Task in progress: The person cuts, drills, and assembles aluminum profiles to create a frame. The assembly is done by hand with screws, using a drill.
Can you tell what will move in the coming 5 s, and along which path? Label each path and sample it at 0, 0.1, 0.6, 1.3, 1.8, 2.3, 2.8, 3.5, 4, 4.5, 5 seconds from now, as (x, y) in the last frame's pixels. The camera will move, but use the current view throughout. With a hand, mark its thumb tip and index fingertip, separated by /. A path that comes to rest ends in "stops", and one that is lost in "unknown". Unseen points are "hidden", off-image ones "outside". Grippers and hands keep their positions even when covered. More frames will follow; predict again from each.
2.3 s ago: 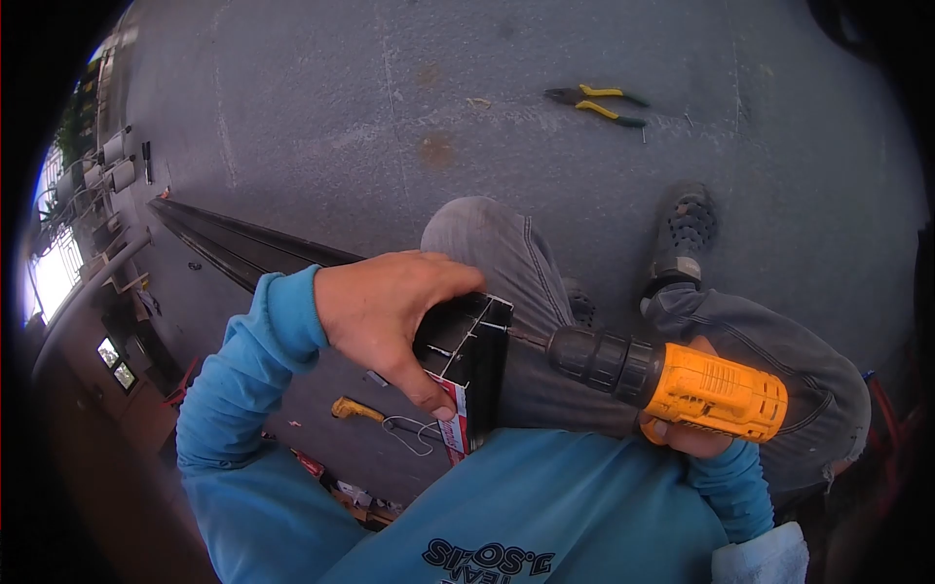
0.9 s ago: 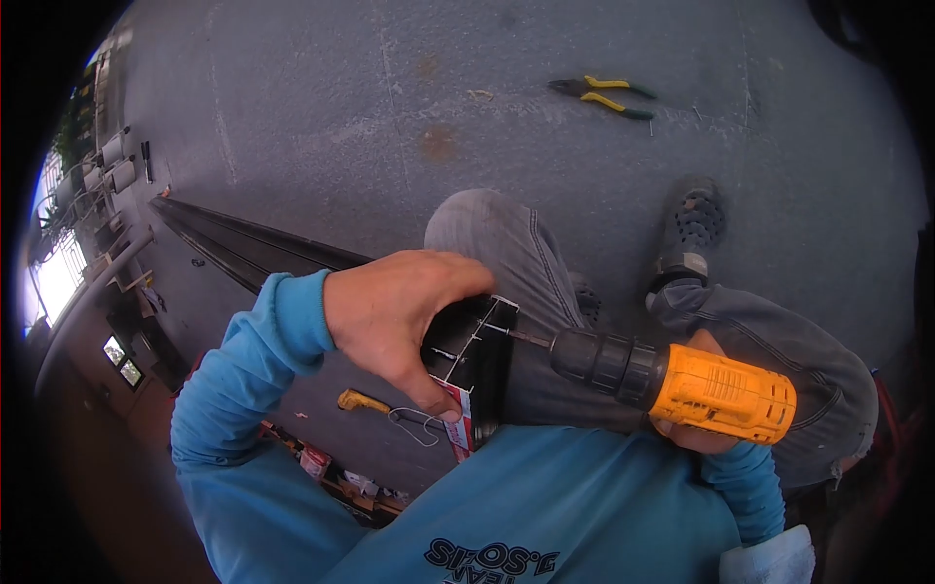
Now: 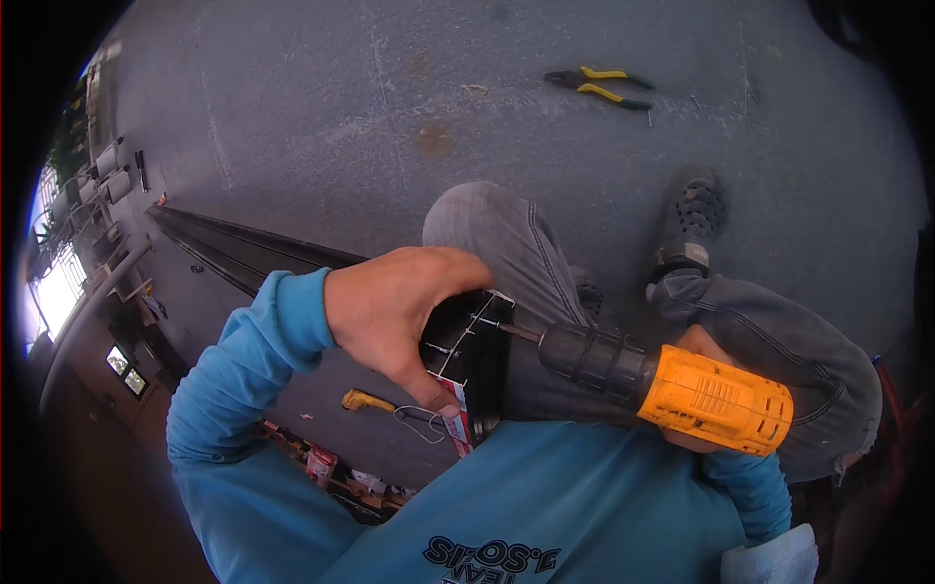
orange cordless drill: (687, 391) (685, 387) (677, 385) (664, 387) (660, 382) (657, 376) (651, 377) (684, 403) (857, 119) (760, 130) hidden
L-shaped black aluminum frame with red-white tape: (467, 372) (467, 370) (466, 369) (467, 368) (465, 367) (461, 364) (452, 363) (450, 346) (500, 247) (506, 322) (505, 335)
left hand: (443, 406)/(470, 322) (443, 405)/(468, 323) (439, 401)/(469, 323) (437, 404)/(464, 325) (439, 402)/(464, 320) (434, 419)/(475, 322) (417, 377)/(451, 294) (421, 388)/(450, 309) (476, 265)/(489, 222) (479, 252)/(464, 230) (552, 400)/(544, 395)
right hand: (641, 415)/(666, 374) (639, 410)/(665, 373) (636, 404)/(658, 372) (618, 400)/(645, 369) (634, 382)/(642, 363) (686, 370)/(661, 354) (646, 385)/(634, 358) (675, 434)/(674, 377) (856, 147)/(869, 112) (756, 141)/(771, 105) (605, 110)/(581, 70)

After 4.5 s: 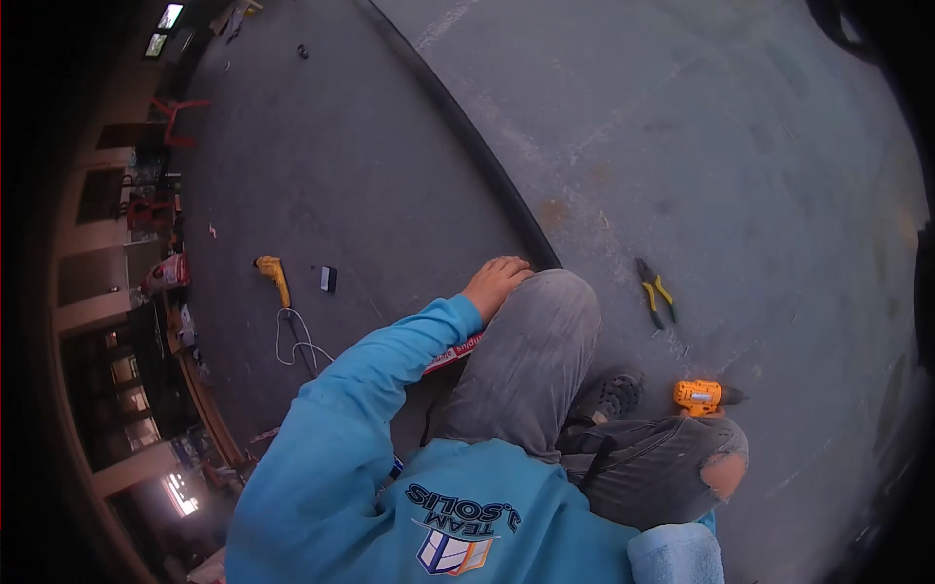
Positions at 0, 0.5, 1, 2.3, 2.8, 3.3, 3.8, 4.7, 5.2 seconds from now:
yellow-handled pliers: (653, 289) hidden hidden (525, 260) (339, 487) (353, 562) (418, 345) (439, 341) (436, 338)
L-shaped black aluminum frame with red-white tape: (465, 345) (438, 351) stops
black aluminum profile with blue tape: hidden (355, 458) (355, 458) (417, 515) (268, 518) (262, 520) (251, 519) hidden hidden
left hand: (520, 296)/(529, 278) (435, 419)/(430, 410) (449, 466)/(444, 459) (453, 514)/(445, 519) (316, 575)/(304, 569) (293, 583)/(262, 557) outside (311, 505)/(319, 492) (334, 476)/(340, 472)
right hand: (694, 398)/(723, 390) (644, 306)/(657, 277) (617, 337)/(615, 312) (499, 242)/(503, 240) (345, 502)/(342, 495) outside/(337, 571) (420, 360)/(420, 350) (445, 346)/(444, 341) (444, 345)/(443, 341)

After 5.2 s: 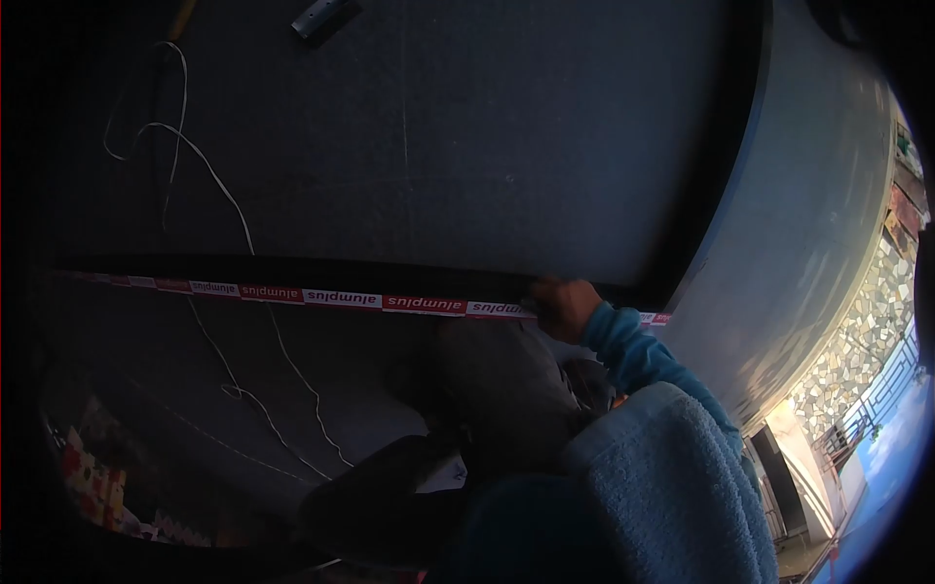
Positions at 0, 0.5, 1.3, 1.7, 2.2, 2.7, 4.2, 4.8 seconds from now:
yellow-handled pliers: (538, 299) (414, 419) (602, 574) outside (600, 470) (696, 519) outside outside
L-shaped black aluminum frame with red-white tape: (497, 301) (676, 353) stops
black aluminum profile with blue tape: hidden (153, 372) outside outside outside outside (746, 505) (808, 558)
left hand: (275, 494)/(265, 469) (279, 562)/(257, 556) outside outside outside outside (697, 529)/(710, 498) (694, 579)/(743, 535)
right hand: (539, 313)/(531, 298) (418, 439)/(388, 405) outside outside (642, 543)/(578, 463) (690, 539)/(680, 511) outside outside

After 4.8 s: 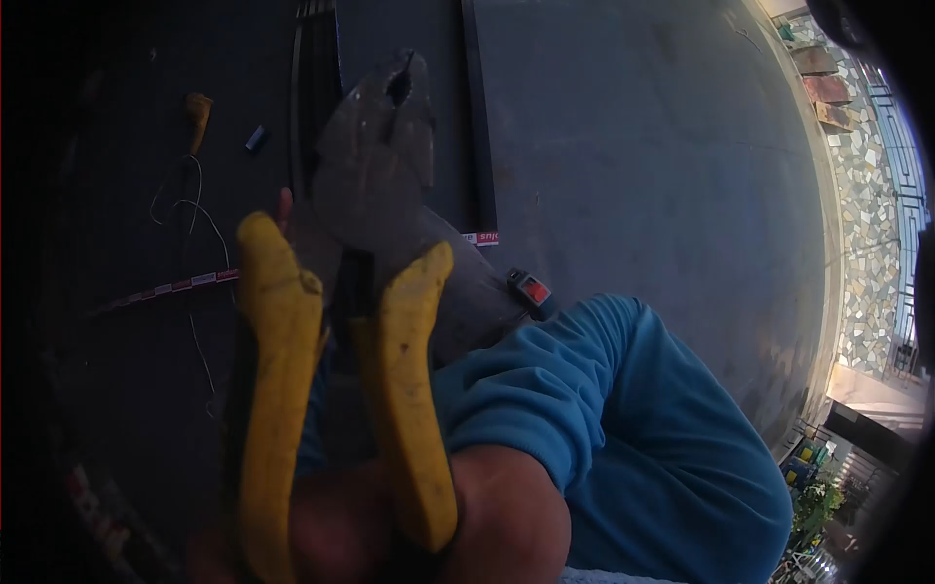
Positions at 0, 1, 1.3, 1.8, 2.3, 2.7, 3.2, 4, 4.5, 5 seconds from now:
yellow-handled pliers: (358, 277) (414, 301) (409, 304) (405, 293) (412, 297) (411, 301) (406, 302) (410, 289) (401, 305) (382, 306)
black aluminum profile with blue tape: (317, 73) (324, 126) (330, 133) (333, 137) (340, 144) (341, 148) stops
left hand: (292, 186)/(356, 157) (304, 144)/(366, 129) (305, 143)/(364, 127) (306, 146)/(365, 130) (313, 145)/(373, 131) (311, 146)/(376, 133) (311, 146)/(377, 132) (317, 146)/(376, 132) (316, 144)/(378, 132) (321, 146)/(385, 138)
right hand: outside (419, 370)/(376, 330) (424, 356)/(370, 343) (425, 323)/(370, 332) (412, 326)/(381, 338) (421, 345)/(382, 350) (421, 348)/(377, 356) (422, 332)/(398, 343) (409, 360)/(372, 358) (393, 358)/(357, 369)

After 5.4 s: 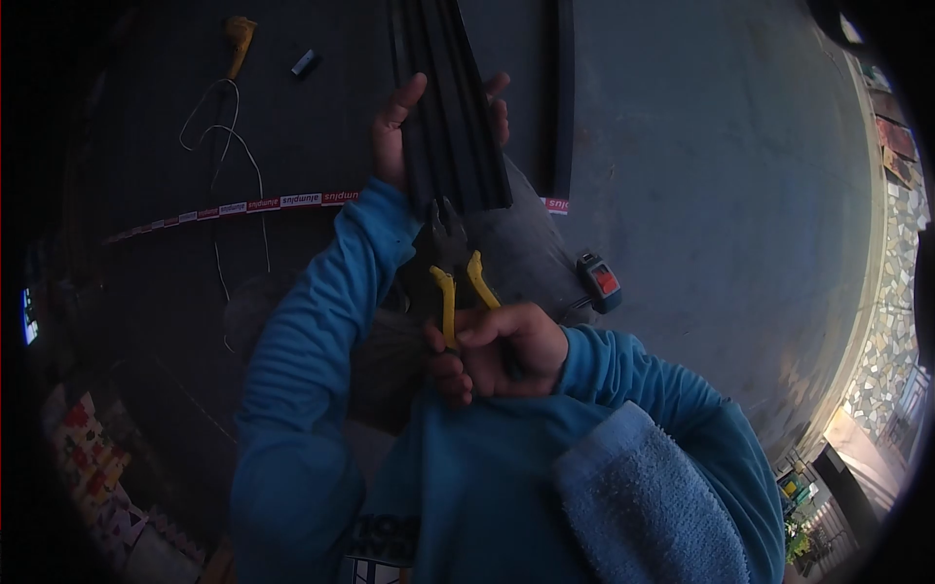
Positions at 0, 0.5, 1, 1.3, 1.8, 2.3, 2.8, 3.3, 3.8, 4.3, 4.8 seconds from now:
orange cordless drill: hidden hidden hidden (598, 350) (598, 350) (598, 350) (598, 350) (598, 350) (599, 337) (653, 225) (225, 68)
yellow-handled pliers: (457, 272) (459, 268) (537, 269) (642, 218) (639, 235) (639, 235) (639, 235) (639, 235) (639, 235) (639, 235) hidden
black aluminum profile with blue tape: (441, 80) (445, 80) (445, 73) (457, 60) (470, 78) (476, 75) (472, 75) (472, 80) (411, 91) (220, 84) hidden
left hand: (410, 76)/(488, 78) (417, 75)/(497, 79) (414, 77)/(482, 73) (416, 124)/(456, 129) (430, 162)/(453, 169) (435, 161)/(461, 168) (432, 162)/(457, 169) (435, 163)/(455, 171) (383, 160)/(402, 169) (236, 190)/(228, 183) outside/(168, 545)
right hand: (475, 339)/(435, 340) (475, 345)/(450, 336) (591, 340)/(534, 281) (633, 233)/(643, 226) (596, 302)/(606, 299) (600, 282)/(606, 275) (589, 278)/(597, 274) (635, 347)/(629, 347) (569, 327)/(592, 331) (636, 275)/(650, 250) (230, 308)/(259, 275)

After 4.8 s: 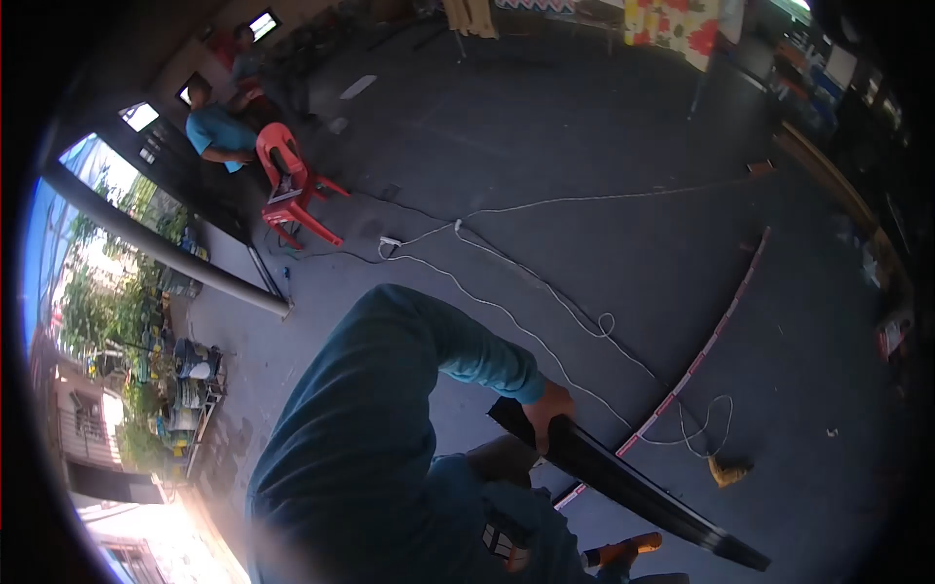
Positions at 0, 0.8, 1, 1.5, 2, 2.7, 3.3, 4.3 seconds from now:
orange cordless drill: (628, 547) (782, 350) (803, 293) (800, 294) (789, 257) (776, 277) stops
L-shaped black aluminum frame with red-white tape: (657, 413) (657, 413) (657, 413) (657, 413) (657, 413) (657, 413) (657, 413) (752, 278)
black aluminum profile with blue tape: (628, 486) (751, 250) (786, 196) (823, 183) (852, 227) (809, 278) (808, 287) (815, 267)
left hand: (545, 453)/(561, 429) (705, 241)/(699, 234) (730, 174)/(722, 177) (768, 125)/(762, 123) (822, 181)/(817, 183) (786, 254)/(789, 250) (776, 259)/(784, 256) (795, 251)/(788, 257)
right hand: (587, 487)/(590, 479) (707, 249)/(689, 248) (791, 271)/(776, 265) (802, 279)/(792, 284) (791, 245)/(784, 256) (774, 274)/(777, 283) (770, 266)/(772, 273) (763, 249)/(757, 253)

